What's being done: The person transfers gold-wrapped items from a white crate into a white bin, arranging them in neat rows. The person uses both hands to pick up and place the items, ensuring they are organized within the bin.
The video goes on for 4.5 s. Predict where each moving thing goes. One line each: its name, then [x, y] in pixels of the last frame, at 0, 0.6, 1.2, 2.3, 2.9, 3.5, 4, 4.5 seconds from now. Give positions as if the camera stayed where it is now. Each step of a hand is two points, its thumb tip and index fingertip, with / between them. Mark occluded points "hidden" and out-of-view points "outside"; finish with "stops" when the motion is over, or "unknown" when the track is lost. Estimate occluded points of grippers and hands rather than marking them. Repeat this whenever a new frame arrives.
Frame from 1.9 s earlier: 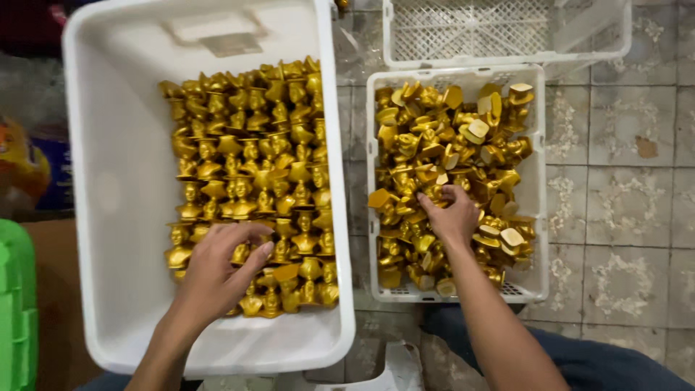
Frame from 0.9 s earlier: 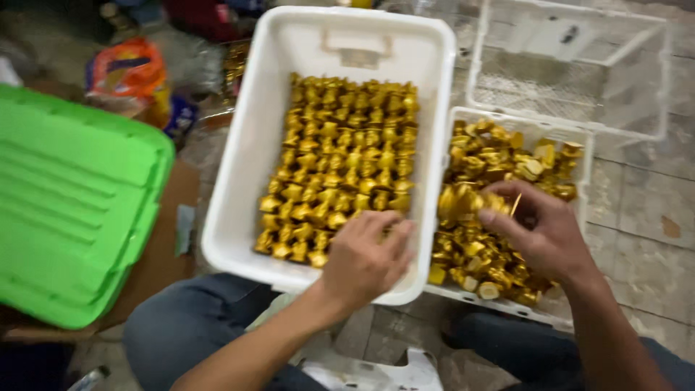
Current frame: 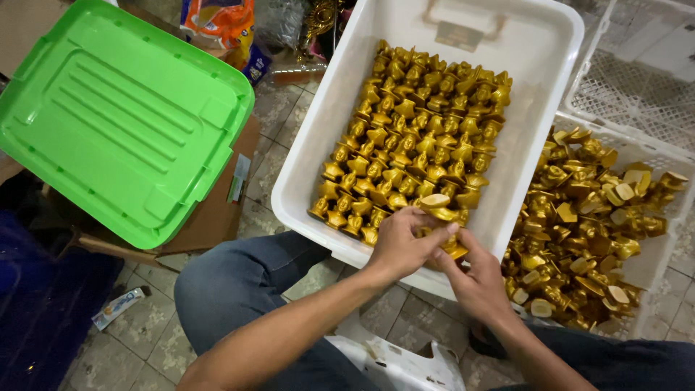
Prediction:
gold bust figurine: [441, 219] [380, 126] [386, 136] hidden hidden hidden hidden hidden
gold bust figurine: hidden hidden hidden hidden hidden [541, 248] [590, 227] [488, 264]
left hand: [457, 227]/[449, 228] [392, 134]/[376, 146] [394, 150]/[382, 157] [386, 124]/[376, 139] [473, 215]/[473, 210] [473, 212]/[473, 209] [492, 231]/[487, 225] [486, 275]/[483, 242]
right hand: [436, 250]/[438, 225] [443, 255]/[439, 225] [438, 268]/[433, 240] [572, 218]/[576, 200] [564, 255]/[567, 248] [525, 253]/[542, 248] [577, 228]/[599, 227] [483, 283]/[495, 230]

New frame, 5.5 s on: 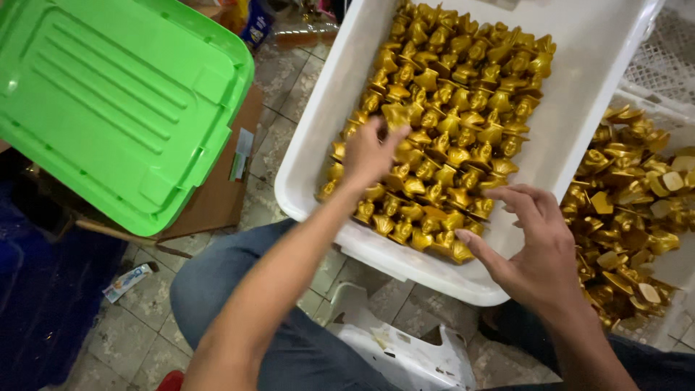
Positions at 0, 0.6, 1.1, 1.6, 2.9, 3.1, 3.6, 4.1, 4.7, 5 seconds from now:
gold bust figurine: [395, 126] [383, 112] [385, 115] [381, 115] hidden hidden hidden hidden hidden hidden
gold bust figurine: hidden hidden hidden hidden hidden hidden [576, 291] [564, 285] outside [616, 241]
left hand: [406, 129]/[395, 143] [394, 116]/[372, 124] [397, 124]/[373, 128] [377, 110]/[367, 123] [436, 77]/[396, 108] [497, 128]/[437, 150] [534, 194]/[530, 192] [523, 196]/[518, 198] [580, 261]/[582, 251] [612, 271]/[586, 244]
right hand: [462, 237]/[485, 193] [463, 243]/[471, 209] [464, 243]/[471, 208] [476, 239]/[484, 205] [649, 225]/[672, 206] [648, 249]/[662, 235] [562, 295]/[571, 278] [551, 291]/[560, 275] outside [633, 249]/[633, 242]

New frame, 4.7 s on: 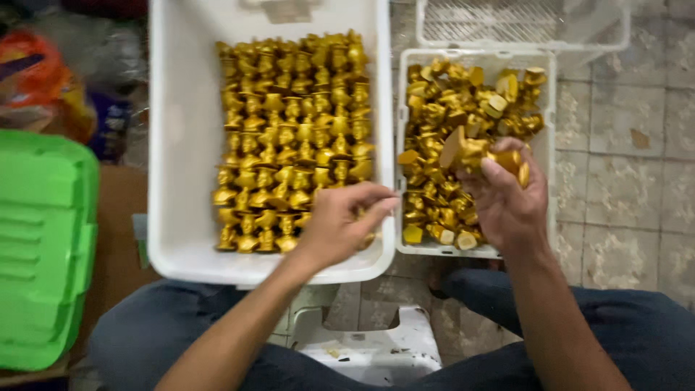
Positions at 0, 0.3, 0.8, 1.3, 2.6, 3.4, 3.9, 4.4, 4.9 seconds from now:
gold bust figurine: [483, 159] [418, 177] [276, 187] [147, 147] [222, 128] hidden hidden hidden hidden
gold bust figurine: [467, 238] [467, 238] [467, 238] [467, 238] [467, 238] [467, 238] [458, 234] [483, 208] [411, 221]
left hand: [397, 206]/[399, 196] [399, 205]/[390, 190] [279, 181]/[282, 188] [158, 181]/[145, 134] [219, 167]/[218, 128] [336, 216]/[348, 171] [373, 231]/[382, 205] [382, 221]/[389, 209] [405, 220]/[403, 200]
right hand: [488, 163]/[495, 150] [429, 178]/[428, 173] [334, 217]/[331, 185] [319, 251]/[314, 238] [362, 367]/[359, 353] [478, 189]/[483, 185] [446, 240]/[460, 229] [485, 208]/[481, 207] [440, 226]/[409, 203]

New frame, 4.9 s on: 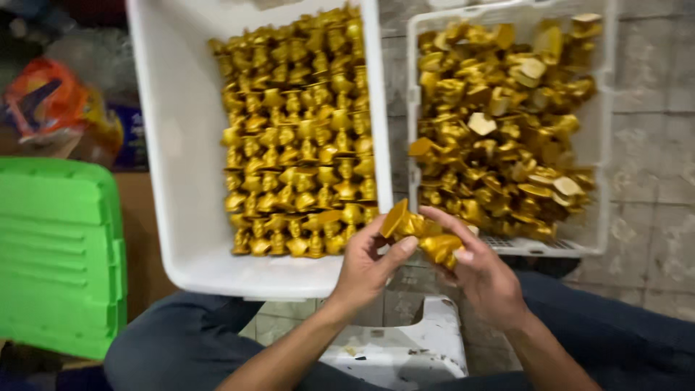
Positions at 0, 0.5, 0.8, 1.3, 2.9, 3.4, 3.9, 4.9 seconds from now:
gold bust figurine: [424, 235] [403, 222] [392, 221] [307, 183] [357, 73] [352, 75] [355, 90] [353, 72]
left hand: [412, 240]/[414, 211] [391, 227]/[399, 201] [396, 228]/[399, 207] [313, 184]/[311, 193] [359, 93]/[368, 85] [328, 105]/[354, 69] [356, 88]/[347, 103] [366, 78]/[358, 88]
right hand: [456, 246]/[424, 209] [405, 254]/[421, 202] [399, 254]/[407, 219] [373, 295]/[368, 251] unknown

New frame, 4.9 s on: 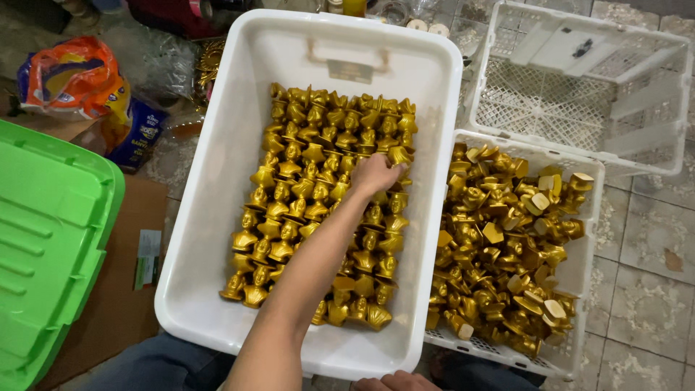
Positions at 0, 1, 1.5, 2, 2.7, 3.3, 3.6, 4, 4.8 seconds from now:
gold bust figurine: hidden hidden hidden hidden hidden hidden [528, 300] [526, 294] [522, 272]
left hand: [408, 168]/[393, 172] [408, 175]/[401, 171] [407, 169]/[400, 177] [399, 164]/[385, 171] [370, 291]/[371, 274] [381, 277]/[381, 260] [385, 277]/[383, 263] [387, 269]/[381, 263] [422, 308]/[418, 300]

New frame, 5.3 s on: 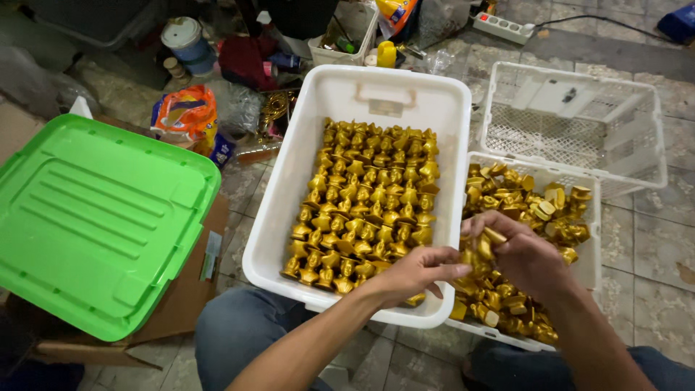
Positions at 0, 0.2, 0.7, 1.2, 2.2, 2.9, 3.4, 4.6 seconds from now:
gold bust figurine: [482, 245] [464, 258] [430, 222] [395, 213] [411, 179] [411, 178] [412, 178] hidden
left hand: [465, 271]/[471, 270] [455, 283]/[463, 275] [405, 222]/[394, 223] [405, 205]/[399, 218] [422, 181]/[407, 177] [416, 178]/[403, 176] [418, 179]/[404, 178] [407, 241]/[406, 231]
right hand: [501, 250]/[477, 237] [481, 252]/[445, 247] [447, 241]/[446, 218] [397, 274]/[399, 248] [422, 299]/[417, 276] [421, 308]/[419, 281] [422, 310]/[419, 281] [525, 307]/[527, 298]

